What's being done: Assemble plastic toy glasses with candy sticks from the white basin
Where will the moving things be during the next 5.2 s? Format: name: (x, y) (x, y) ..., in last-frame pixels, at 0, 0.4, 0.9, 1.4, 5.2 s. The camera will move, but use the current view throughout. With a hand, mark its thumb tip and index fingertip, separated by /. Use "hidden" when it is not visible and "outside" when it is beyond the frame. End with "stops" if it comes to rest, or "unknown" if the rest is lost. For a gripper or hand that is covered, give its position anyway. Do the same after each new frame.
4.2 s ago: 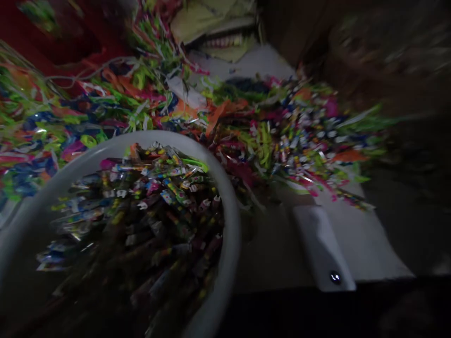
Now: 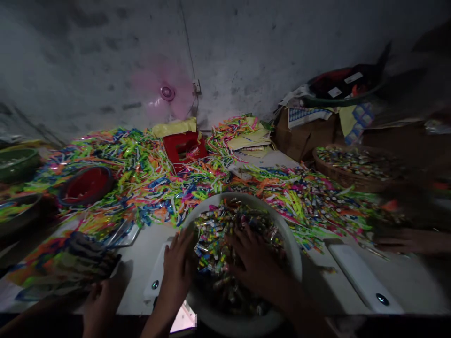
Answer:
left hand: (188, 255)/(193, 236) (215, 239)/(219, 220) (215, 269)/(221, 247) (223, 254)/(223, 227) (218, 213)/(225, 195)
right hand: (227, 267)/(226, 237) (214, 275)/(209, 267) (230, 275)/(225, 249) (238, 243)/(237, 223) unknown

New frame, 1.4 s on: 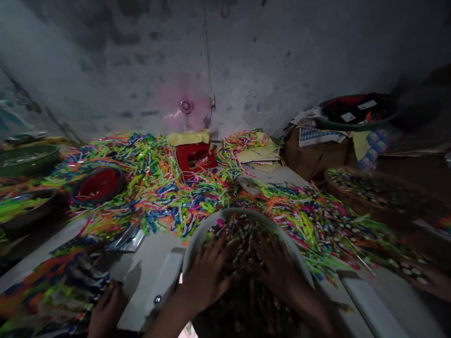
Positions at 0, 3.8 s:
left hand: (232, 275)/(233, 245) (229, 230)/(236, 211)

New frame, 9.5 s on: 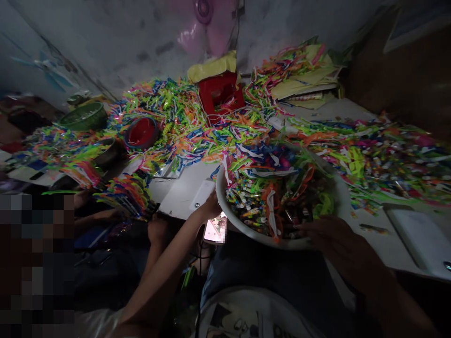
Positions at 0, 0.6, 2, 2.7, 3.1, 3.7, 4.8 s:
white basin of candy sticks: (282, 195) (275, 194) (271, 192) (273, 194) stops
smartphone with lit screen: (216, 226) (218, 219) (219, 211) (215, 215) (215, 214) (218, 206) (215, 211)
orange plastic toy glasses: (272, 208) (272, 208) (272, 208) (272, 208) (272, 208) (272, 208) (236, 213)
left hand: (226, 203)/(226, 194) (222, 242)/(207, 213) (227, 218)/(213, 200) (224, 209)/(215, 196) (225, 211)/(213, 196) (224, 213)/(219, 198) (238, 207)/(239, 203)
right hand: (309, 236)/(299, 229) (309, 229)/(299, 223) (300, 223)/(293, 217) (307, 231)/(298, 222) (306, 231)/(296, 221) (292, 223)/(284, 215) (264, 218)/(261, 215)

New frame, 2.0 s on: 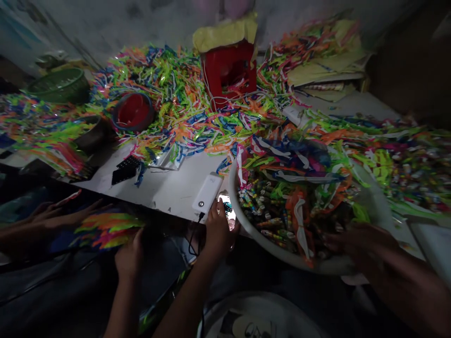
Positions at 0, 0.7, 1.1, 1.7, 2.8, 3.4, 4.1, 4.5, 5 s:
orange plastic toy glasses: (300, 223) (300, 223) (300, 223) (300, 223) (256, 224) (269, 197) (277, 205) (277, 210) (270, 204)
wrapped candy stick: hidden hidden hidden hidden hidden (310, 230) (299, 224) (302, 231) (293, 225)
left hand: (236, 221)/(221, 199) (231, 209)/(222, 194) (233, 213)/(220, 194) (232, 215)/(227, 197) (266, 223)/(263, 214) (294, 202)/(277, 188) (301, 211)/(291, 199) (305, 220)/(305, 213) (296, 214)/(289, 217)
right hand: (347, 250)/(335, 239) (353, 259)/(342, 246) (352, 259)/(340, 245) (331, 246)/(319, 233) (293, 234)/(290, 231) (317, 237)/(315, 228) (308, 232)/(301, 227) (306, 235)/(303, 236) (308, 238)/(294, 222)

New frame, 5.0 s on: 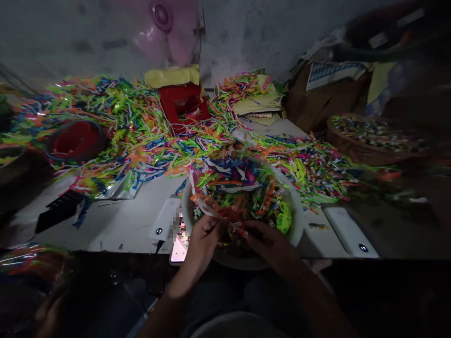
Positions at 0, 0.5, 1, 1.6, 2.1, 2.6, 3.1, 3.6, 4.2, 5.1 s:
orange plastic toy glasses: (217, 215) (215, 215) (160, 227) (155, 223) (145, 197) stops
wrapped candy stick: (238, 230) (201, 245) (165, 259) (157, 253) (148, 210) stops
wrapped candy stick: hidden hidden hidden hidden hidden hidden (224, 246) (247, 242) (281, 236) (283, 232)
left hand: (229, 218)/(228, 223) (217, 218)/(222, 216) (160, 229)/(160, 223) (154, 227)/(144, 215) (167, 231)/(160, 213) (183, 248)/(176, 225) (171, 245)/(172, 228) (210, 206)/(213, 191) (221, 202)/(227, 197) unknown
right hand: (244, 238)/(237, 226) (242, 243)/(238, 231) (245, 243)/(241, 239) (244, 244)/(239, 241) (244, 245)/(237, 243) (241, 248)/(236, 245) (234, 245)/(234, 240) (243, 245)/(241, 240) (294, 229)/(282, 225) (270, 232)/(270, 220)

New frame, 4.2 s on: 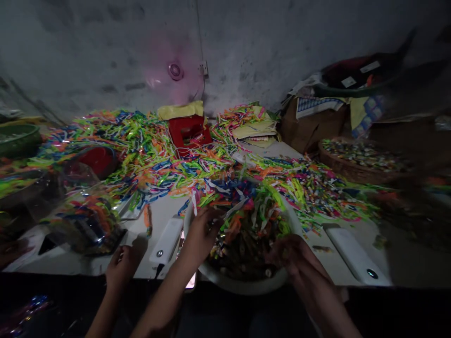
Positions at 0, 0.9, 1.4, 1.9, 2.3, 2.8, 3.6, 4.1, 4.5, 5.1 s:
blue plastic toy glasses: (236, 207) hidden hidden hidden (230, 222) (232, 228) (233, 242) (158, 207) (145, 222) (145, 232)
wrapped candy stick: (278, 255) (281, 252) (275, 253) (270, 254) (265, 254) (254, 252) (251, 250) hidden hidden hidden
right hand: (289, 247)/(279, 244) (268, 252)/(268, 240) unknown

